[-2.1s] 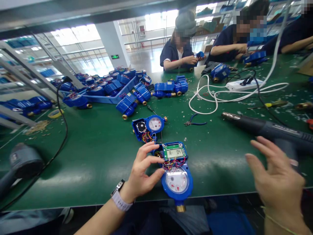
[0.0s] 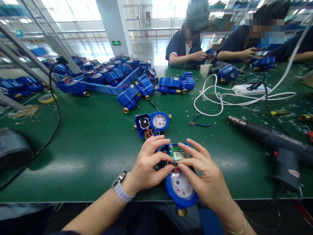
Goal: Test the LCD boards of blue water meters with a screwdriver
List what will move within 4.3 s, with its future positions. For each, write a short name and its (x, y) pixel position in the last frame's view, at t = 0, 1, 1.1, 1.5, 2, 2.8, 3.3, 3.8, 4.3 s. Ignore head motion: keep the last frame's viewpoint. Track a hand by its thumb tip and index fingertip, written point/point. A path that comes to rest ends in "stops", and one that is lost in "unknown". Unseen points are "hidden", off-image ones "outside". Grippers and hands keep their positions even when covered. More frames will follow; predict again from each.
left hand: (172, 164)/(172, 161) (169, 165)/(171, 160) (169, 167)/(171, 160) (174, 167)/(174, 166) (174, 170)/(175, 172) (170, 165)/(171, 168) (170, 162)/(171, 161) (170, 163)/(170, 165) (169, 163)/(171, 165)
right hand: (181, 162)/(176, 165) (176, 167)/(173, 156) (177, 168)/(174, 154) (200, 168)/(195, 170) (184, 170)/(185, 154) (183, 167)/(184, 149) stops

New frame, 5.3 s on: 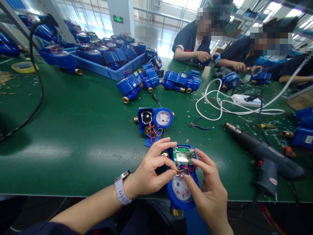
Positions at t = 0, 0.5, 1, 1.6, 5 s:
blue water meter with LCD board: (181, 176) (180, 175) (183, 189) (182, 194) (173, 202)
left hand: (175, 172)/(177, 169) (165, 189)/(158, 153) (169, 203)/(165, 156) (168, 203)/(165, 160) (160, 233)/(163, 210)
right hand: (186, 172)/(191, 160) (195, 180)/(182, 169) (190, 204)/(183, 179) (190, 214)/(183, 181) unknown

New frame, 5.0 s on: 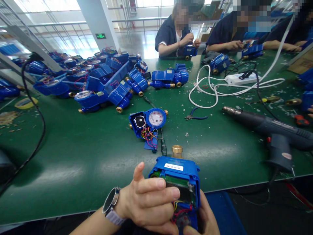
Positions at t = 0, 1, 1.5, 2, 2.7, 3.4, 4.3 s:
blue water meter with LCD board: (179, 199) (183, 196) (181, 197) (182, 196) (181, 197) (178, 196) (174, 190)
left hand: (170, 233)/(169, 209) outside/(179, 202) (181, 234)/(173, 203) (172, 216)/(178, 204) (174, 209)/(171, 204) (163, 197)/(171, 200) (157, 202)/(163, 189)

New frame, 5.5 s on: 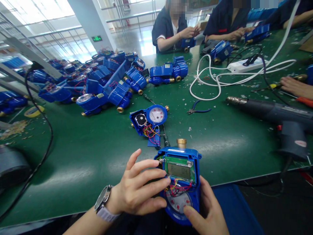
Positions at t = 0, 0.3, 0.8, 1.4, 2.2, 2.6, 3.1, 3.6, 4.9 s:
left hand: (165, 201)/(169, 182) (169, 200)/(171, 182) (170, 202)/(173, 184) (173, 199)/(175, 180) (173, 198)/(174, 181) (174, 197)/(176, 180) (172, 199)/(175, 180) (175, 200)/(173, 178) (173, 190)/(173, 183)
right hand: (183, 198)/(190, 174) (185, 197)/(193, 175) (187, 197)/(192, 174) (190, 197)/(194, 175) (188, 196)/(192, 173) (189, 195)/(192, 173) (189, 197)/(193, 174) (186, 196)/(191, 173) (186, 201)/(191, 175)

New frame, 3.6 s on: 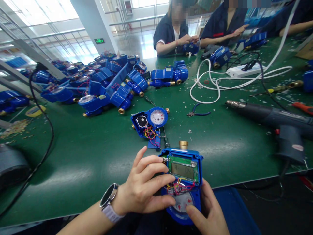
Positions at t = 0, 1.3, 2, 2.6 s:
left hand: (176, 201)/(174, 179) (173, 192)/(174, 185) (174, 190)/(174, 183) (178, 199)/(175, 183)

